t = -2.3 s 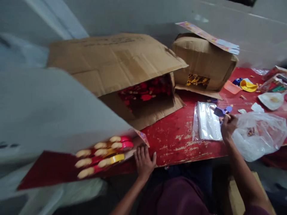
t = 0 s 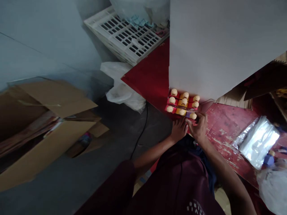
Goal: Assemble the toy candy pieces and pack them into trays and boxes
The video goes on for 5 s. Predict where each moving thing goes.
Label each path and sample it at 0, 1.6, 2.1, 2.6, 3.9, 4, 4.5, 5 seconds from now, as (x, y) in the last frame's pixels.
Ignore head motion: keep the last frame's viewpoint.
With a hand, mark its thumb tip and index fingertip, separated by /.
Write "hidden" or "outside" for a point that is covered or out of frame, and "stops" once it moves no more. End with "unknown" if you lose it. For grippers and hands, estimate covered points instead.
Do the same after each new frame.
cardboard box of teal toys: (229, 209) (229, 209) outside outside outside outside outside outside
right hand: (189, 118)/(194, 112) outside/(217, 214) (226, 208)/(222, 208) outside/(209, 211) (209, 182)/(206, 184) (209, 179)/(206, 181) (211, 183)/(211, 185) outside

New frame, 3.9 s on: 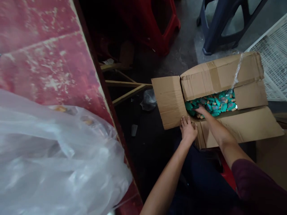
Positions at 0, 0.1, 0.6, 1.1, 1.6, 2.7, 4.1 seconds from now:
cardboard box of teal toys: (222, 102) (221, 99) (221, 100) (234, 113) (222, 128) stops
teal popsicle-shaped toy: hidden hidden hidden (227, 127) outside outside outside
left hand: (196, 125)/(189, 117) (196, 125)/(190, 117) (196, 124)/(191, 117) (203, 161)/(195, 146) outside outside unknown
right hand: (193, 109)/(197, 105) (191, 111)/(196, 106) (192, 108)/(194, 103) (225, 124)/(221, 116) outside outside unknown

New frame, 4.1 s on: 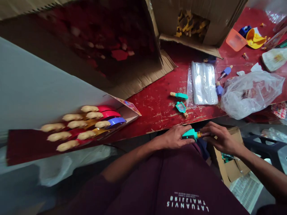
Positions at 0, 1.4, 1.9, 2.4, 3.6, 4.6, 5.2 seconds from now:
teal popsicle-shaped toy: (190, 135) (177, 121) (159, 114) stops
teal popsicle-shaped toy: (181, 107) (181, 107) (181, 107) (183, 103) (191, 132) (194, 138) (191, 137)
clear candy tube with orange cap: (204, 134) (188, 117) (178, 112) (168, 107) stops
clear candy tube with orange cap: hidden hidden hidden hidden (202, 129) (204, 138) (201, 138)
left hand: (195, 141)/(190, 138) (180, 124)/(177, 122) (180, 111)/(176, 107) (184, 108)/(179, 98) (197, 139)/(194, 132) (199, 146)/(196, 140) (194, 143)/(193, 138)
right hand: (204, 137)/(201, 134) (214, 109)/(213, 107) (241, 95)/(241, 96) (261, 85)/(256, 87) (203, 134)/(200, 128) (206, 142)/(203, 137) (202, 143)/(201, 137)

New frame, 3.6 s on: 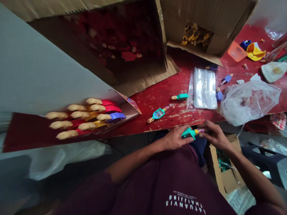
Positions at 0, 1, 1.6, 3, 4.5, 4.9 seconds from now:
teal popsicle-shaped toy: (189, 133) (191, 140) (189, 139) (188, 142) (172, 114) (172, 114)
teal popsicle-shaped toy: (182, 96) (182, 96) (182, 96) (182, 96) (185, 95) (197, 112)
clear candy tube with orange cap: (200, 131) (201, 141) (199, 141) (194, 143) (181, 110) (181, 110)
left hand: (194, 139)/(192, 133) (195, 147)/(193, 142) (191, 145)/(190, 139) (185, 144)/(188, 141) (184, 99)/(183, 95) (200, 114)/(197, 111)
right hand: (200, 135)/(198, 129) (203, 143)/(200, 139) (199, 144)/(198, 139) (194, 139)/(196, 147) (247, 99)/(250, 98) (229, 109)/(229, 104)

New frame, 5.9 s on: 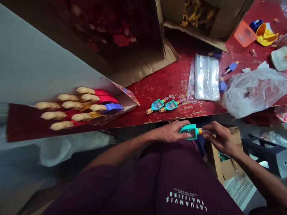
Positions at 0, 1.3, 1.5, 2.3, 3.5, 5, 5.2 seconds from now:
teal popsicle-shaped toy: (157, 105) (157, 105) (157, 105) (157, 105) hidden (132, 108) (155, 92)
teal popsicle-shaped toy: (189, 132) (187, 137) (186, 133) (163, 113) (107, 101) (102, 84) (102, 84)
clear candy tube with orange cap: (205, 131) (201, 138) (200, 134) hidden hidden hidden hidden
left hand: (191, 137)/(188, 134) (189, 143)/(189, 138) (187, 139)/(188, 132) (163, 119)/(163, 109) (143, 111)/(137, 105) (130, 123)/(117, 113) (146, 112)/(137, 103)
right hand: (205, 137)/(202, 132) (199, 142)/(196, 138) (197, 137)/(196, 134) (172, 119)/(168, 107) (121, 102)/(110, 101) (131, 109)/(129, 103) (136, 95)/(147, 89)

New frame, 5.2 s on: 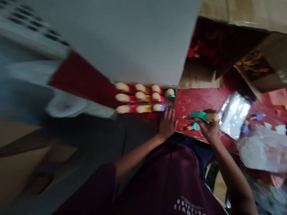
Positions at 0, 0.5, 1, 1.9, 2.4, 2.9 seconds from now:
teal popsicle-shaped toy: (200, 116) (174, 110) (170, 113) (169, 98) stops
teal popsicle-shaped toy: (196, 127) hidden hidden (191, 126) (194, 123) (175, 116)
left hand: (175, 121)/(172, 110) (176, 122)/(174, 113) (176, 122)/(174, 117) (176, 122)/(173, 110) (175, 122)/(174, 112) (174, 121)/(171, 114)
right hand: (191, 116)/(198, 112) (177, 113)/(171, 108) (173, 114)/(165, 108) (190, 120)/(188, 114) (193, 125)/(197, 122) (180, 120)/(174, 115)

